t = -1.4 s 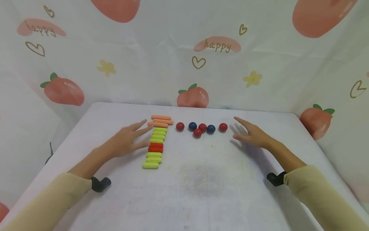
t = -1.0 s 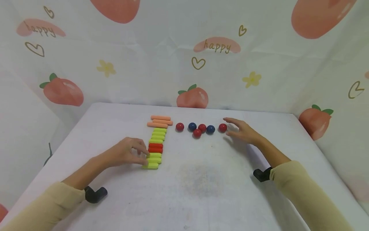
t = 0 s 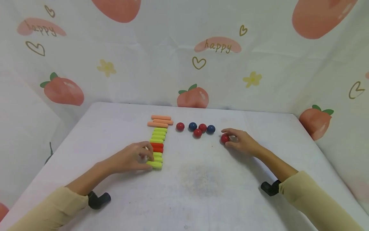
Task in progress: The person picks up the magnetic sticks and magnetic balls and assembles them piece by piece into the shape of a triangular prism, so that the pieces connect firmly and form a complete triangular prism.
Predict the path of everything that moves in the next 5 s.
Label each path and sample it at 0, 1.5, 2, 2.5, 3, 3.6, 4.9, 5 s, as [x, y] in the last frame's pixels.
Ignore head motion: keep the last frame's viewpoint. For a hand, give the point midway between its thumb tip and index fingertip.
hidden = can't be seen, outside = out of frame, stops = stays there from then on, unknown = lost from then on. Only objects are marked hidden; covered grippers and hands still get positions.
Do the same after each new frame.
red magnetic ball: [225, 138] [213, 151] [213, 151] [213, 150] [214, 155] [218, 160] stops
red magnetic ball: [180, 126] [180, 126] [180, 130] [190, 148] [192, 147] [205, 141] stops
yellow magnetic stick: [155, 165] [201, 152] [201, 151] [202, 149] [203, 151] [211, 150] stops
yellow magnetic stick: [158, 160] [158, 160] [158, 160] [158, 160] [158, 160] [158, 160] [194, 158] [199, 157]
left hand: [151, 167] [182, 128] [180, 130] [188, 148] [189, 147] [159, 154] [190, 159] [195, 159]
right hand: [222, 139] [210, 153] [211, 153] [211, 152] [213, 155] [217, 163] stops

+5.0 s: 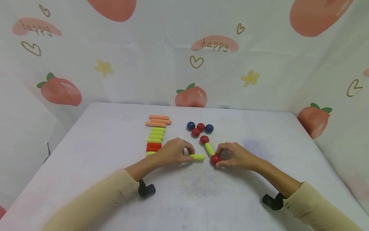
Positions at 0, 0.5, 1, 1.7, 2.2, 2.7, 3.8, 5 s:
red magnetic ball: [195, 132] [195, 132] [195, 132] [195, 132] [195, 132] [195, 132] [195, 132] [192, 156]
yellow magnetic stick: [151, 153] [151, 153] [156, 155] [156, 156] [185, 149] [199, 146] stops
left hand: [193, 159] [192, 155] [154, 154] [154, 158] [181, 148] [195, 144] [195, 133] [191, 157]

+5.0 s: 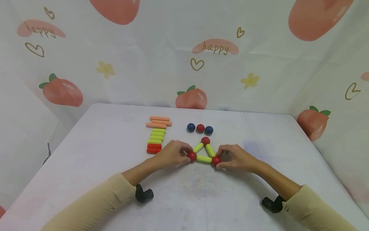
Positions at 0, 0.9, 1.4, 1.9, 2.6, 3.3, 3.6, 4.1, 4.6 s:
red magnetic stick: [153, 151] [153, 151] [153, 151] [155, 152] [156, 152] [186, 143] [201, 135] [206, 135] [206, 135]
left hand: [191, 158] [192, 159] [193, 161] [177, 150] [152, 152] [184, 143] [200, 137] [200, 135] [160, 139]
right hand: [214, 164] [202, 142] [206, 146] [210, 157] stops

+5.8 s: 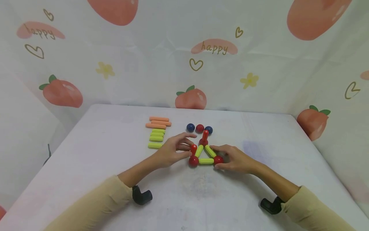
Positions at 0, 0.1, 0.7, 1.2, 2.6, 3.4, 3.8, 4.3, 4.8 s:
blue magnetic ball: [190, 128] [190, 128] [190, 128] [192, 127] [194, 149] stops
left hand: [192, 147] [193, 149] [189, 128] [192, 126] [199, 126] [202, 121] [202, 124] [163, 118] [150, 126]

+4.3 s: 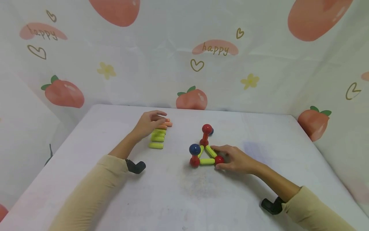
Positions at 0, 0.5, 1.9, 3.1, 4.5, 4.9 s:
orange magnetic stick: [160, 127] [157, 127] [200, 140] [202, 144] stops
yellow magnetic stick: [156, 146] [156, 146] [156, 146] [156, 146] [197, 139] [202, 138]
left hand: [164, 119] [151, 126] [197, 149] [162, 139] [195, 136] [199, 132]

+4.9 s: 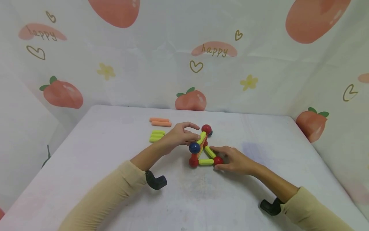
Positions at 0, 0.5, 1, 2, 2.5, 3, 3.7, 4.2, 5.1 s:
red magnetic ball: [218, 161] [218, 161] [211, 167] [208, 167] stops
red magnetic ball: [205, 144] [205, 143] [212, 145] [217, 147] stops
red magnetic ball: [194, 162] [194, 161] [192, 154] [194, 147] [194, 147] [194, 147] hidden hidden hidden
red magnetic ball: [206, 129] [207, 129] [215, 130] [222, 133] stops
blue magnetic ball: [194, 148] [194, 148] [192, 136] [197, 130] stops
yellow magnetic stick: [206, 162] [206, 162] [201, 159] [201, 156] [201, 156] [201, 156] hidden hidden hidden
red magnetic stick: [194, 156] [194, 156] [192, 146] [196, 139] stops
orange magnetic stick: [201, 147] [202, 145] [203, 142] [208, 140] stops
yellow magnetic stick: [201, 139] [201, 138] [204, 133] [210, 132] stops
yellow magnetic stick: [156, 140] [156, 140] [156, 140] [156, 141] [156, 141] [182, 153] [212, 162] stops
left hand: [198, 133] [194, 157] [191, 147] [166, 133] [154, 141] [183, 153] [211, 162] [211, 163] [206, 162]
right hand: [210, 159] [210, 159] [215, 150] stops

